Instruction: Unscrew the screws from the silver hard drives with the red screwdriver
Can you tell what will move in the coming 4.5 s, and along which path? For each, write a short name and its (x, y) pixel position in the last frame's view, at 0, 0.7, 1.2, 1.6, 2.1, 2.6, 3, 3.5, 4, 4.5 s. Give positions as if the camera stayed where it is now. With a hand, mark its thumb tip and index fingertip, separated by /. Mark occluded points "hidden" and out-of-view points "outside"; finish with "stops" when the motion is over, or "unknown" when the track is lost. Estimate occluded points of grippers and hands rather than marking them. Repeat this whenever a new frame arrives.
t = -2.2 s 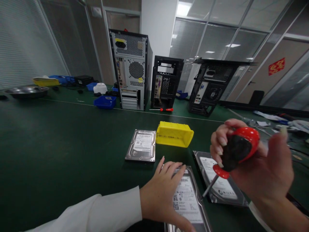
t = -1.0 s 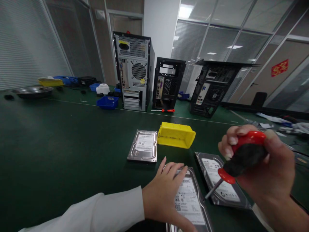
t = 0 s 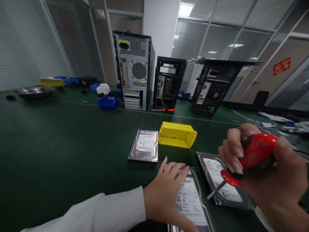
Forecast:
right hand: (279, 141)/(252, 142) (278, 130)/(240, 141) (279, 133)/(248, 140) (263, 140)/(242, 138) (283, 132)/(242, 137) (277, 133)/(243, 133) (286, 128)/(242, 145) (265, 143)/(254, 142) (261, 141)/(252, 143) (265, 149)/(252, 145)

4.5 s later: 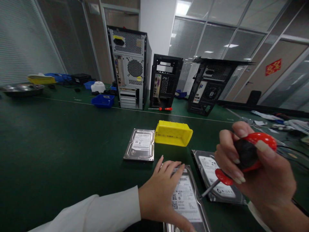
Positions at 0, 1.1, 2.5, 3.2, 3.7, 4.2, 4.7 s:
large red and black screwdriver: (239, 162) (239, 167) (233, 164) (238, 165) (242, 166) (237, 164) (236, 165)
right hand: (257, 145)/(245, 142) (243, 158)/(241, 145) (273, 147)/(235, 144) (257, 155)/(246, 143) (265, 153)/(252, 145) (274, 154)/(250, 151) (263, 159)/(237, 145)

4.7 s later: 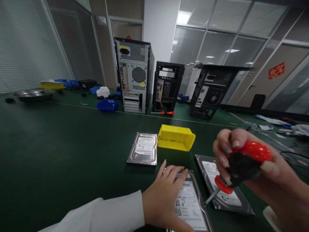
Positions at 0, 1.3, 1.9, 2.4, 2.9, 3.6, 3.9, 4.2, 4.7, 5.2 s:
large red and black screwdriver: (238, 170) (229, 167) (245, 181) (241, 176) (266, 151) (205, 158) (201, 151) (201, 146) (199, 150) (199, 150)
left hand: outside/(192, 171) outside/(192, 172) outside/(191, 172) outside/(191, 171) (194, 195)/(191, 172) (176, 165)/(184, 172) (176, 164)/(184, 172) (176, 164)/(184, 171) stops
right hand: (263, 165)/(239, 151) (254, 155)/(219, 140) (276, 188)/(241, 160) (255, 166)/(239, 151) (288, 116)/(288, 123) (198, 154)/(197, 153) (196, 150)/(196, 149) (193, 148)/(191, 143) (198, 147)/(196, 144) (174, 147)/(174, 141)

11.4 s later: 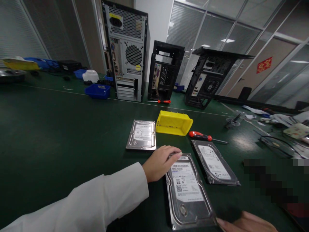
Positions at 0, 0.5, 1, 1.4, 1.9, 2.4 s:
large red and black screwdriver: (206, 137) (206, 137) (206, 137) (205, 137) (289, 109) outside
left hand: (180, 153)/(183, 153) (180, 153)/(184, 153) (180, 153)/(183, 153) (177, 148)/(183, 154) stops

